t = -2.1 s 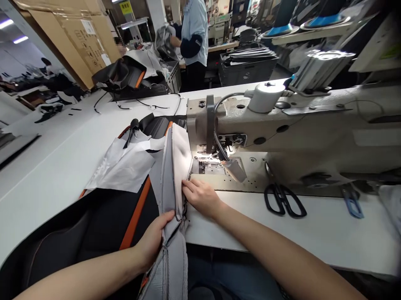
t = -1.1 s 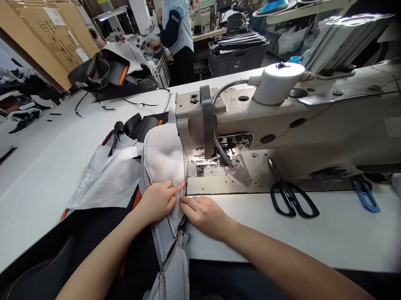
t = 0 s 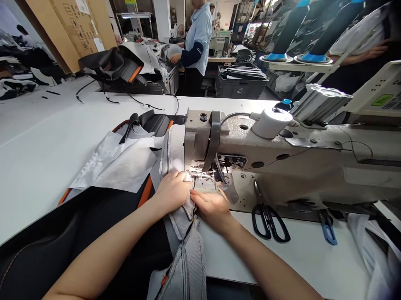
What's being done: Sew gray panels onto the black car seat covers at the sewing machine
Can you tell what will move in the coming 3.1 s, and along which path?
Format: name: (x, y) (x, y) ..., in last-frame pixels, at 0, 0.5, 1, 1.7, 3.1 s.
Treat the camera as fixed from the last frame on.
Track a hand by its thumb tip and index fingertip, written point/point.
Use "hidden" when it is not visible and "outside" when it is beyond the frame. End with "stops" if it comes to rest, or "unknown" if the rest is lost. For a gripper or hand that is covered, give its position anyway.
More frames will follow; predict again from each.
black car seat cover with gray panel and orange stripe: (116, 207) (115, 212) (115, 215) (114, 222) (122, 196)
right hand: (198, 201)/(190, 199) (196, 208)/(190, 209) (198, 206)/(191, 207) (200, 207)/(194, 210) (200, 199)/(190, 192)

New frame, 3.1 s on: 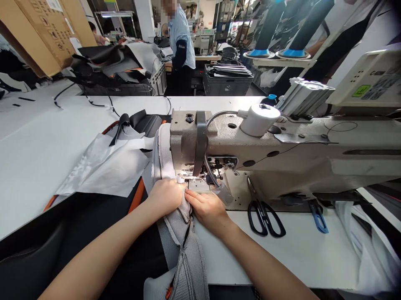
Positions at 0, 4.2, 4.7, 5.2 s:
black car seat cover with gray panel and orange stripe: (110, 210) hidden (143, 133) (133, 148)

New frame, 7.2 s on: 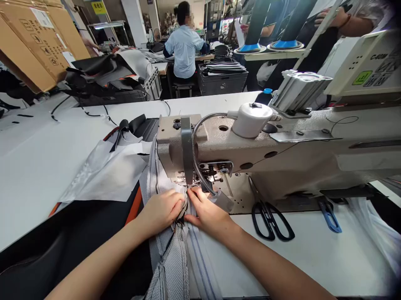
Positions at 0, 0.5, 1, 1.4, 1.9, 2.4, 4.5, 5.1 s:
black car seat cover with gray panel and orange stripe: (107, 221) (106, 230) (98, 235) (101, 235) (108, 224) (107, 219) (95, 212) (103, 215)
white fabric strip with blue lines: (202, 262) (209, 267) (209, 268) (213, 264) (220, 263) (218, 267) (207, 245) (213, 263)
left hand: (179, 201)/(180, 204) (179, 208)/(184, 198) (178, 209)/(184, 202) (181, 208)/(185, 207) (183, 200)/(183, 204) (181, 210)/(182, 210) (192, 232)/(179, 237) (181, 208)/(181, 204)
right hand: (184, 217)/(187, 196) (190, 217)/(189, 192) (193, 205)/(185, 192) (193, 199)/(185, 190) (197, 195)/(193, 192) (194, 202)/(187, 197) outside/(178, 293) (198, 196)/(193, 194)

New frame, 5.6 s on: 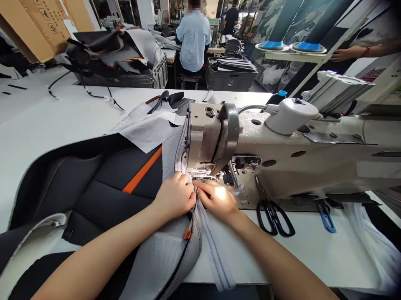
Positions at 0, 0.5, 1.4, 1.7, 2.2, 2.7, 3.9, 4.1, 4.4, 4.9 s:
black car seat cover with gray panel and orange stripe: (116, 192) (119, 193) (111, 198) (113, 199) (115, 194) (114, 191) (115, 182) (117, 181) stops
white fabric strip with blue lines: (216, 250) (219, 249) (232, 278) (227, 273) (228, 267) (219, 253) hidden hidden (227, 260) (227, 266)
left hand: (192, 192)/(188, 192) (196, 256)/(192, 206) (173, 263)/(172, 235) (184, 259)/(182, 267) (192, 199)/(191, 190) (195, 200)/(193, 193) (157, 195)/(165, 198) (159, 186)/(169, 185) (174, 192)/(173, 200) (181, 220)/(189, 205)
right hand: (199, 189)/(194, 184) (202, 199)/(202, 197) (189, 216)/(189, 222) (188, 212)/(189, 220) (213, 220)/(199, 214) (200, 190)/(194, 185) unknown

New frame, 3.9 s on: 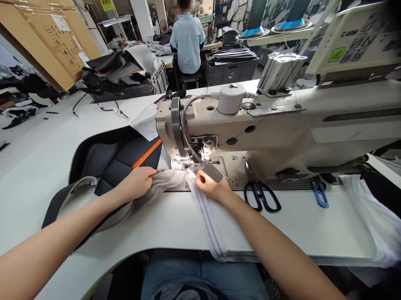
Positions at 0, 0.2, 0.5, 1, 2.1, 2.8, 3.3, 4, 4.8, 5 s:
white fabric strip with blue lines: hidden hidden (213, 232) (209, 234) (203, 225) (192, 199) (207, 230) (216, 226) (214, 229) (215, 232)
left hand: (150, 180)/(159, 184) (150, 173)/(161, 173) (161, 176)/(162, 183) (172, 200)/(181, 191) (180, 191)/(185, 180) (175, 187)/(183, 180) (173, 203)/(186, 192) (170, 196)/(183, 184) (154, 204)/(167, 193) (168, 201)/(173, 207)

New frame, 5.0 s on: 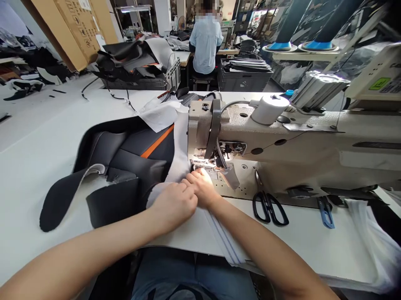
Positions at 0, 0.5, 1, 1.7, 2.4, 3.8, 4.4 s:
black car seat cover with gray panel and orange stripe: (132, 165) (129, 167) (132, 165) (129, 162) (128, 157) (127, 158) (130, 157)
white fabric strip with blue lines: (222, 237) (218, 234) (216, 229) (211, 230) (210, 232) (217, 233) (222, 233)
left hand: (180, 200)/(183, 206) (193, 208)/(194, 185) (186, 205)/(195, 184) (190, 190)/(195, 180) (194, 184)/(196, 183) (192, 211)/(195, 184) (185, 191)/(192, 187)
right hand: (186, 184)/(188, 188) (201, 187)/(209, 195) (204, 182)/(198, 175) (199, 180)/(193, 175) (201, 180)/(194, 173) (202, 182)/(195, 176) (200, 183)/(193, 178)

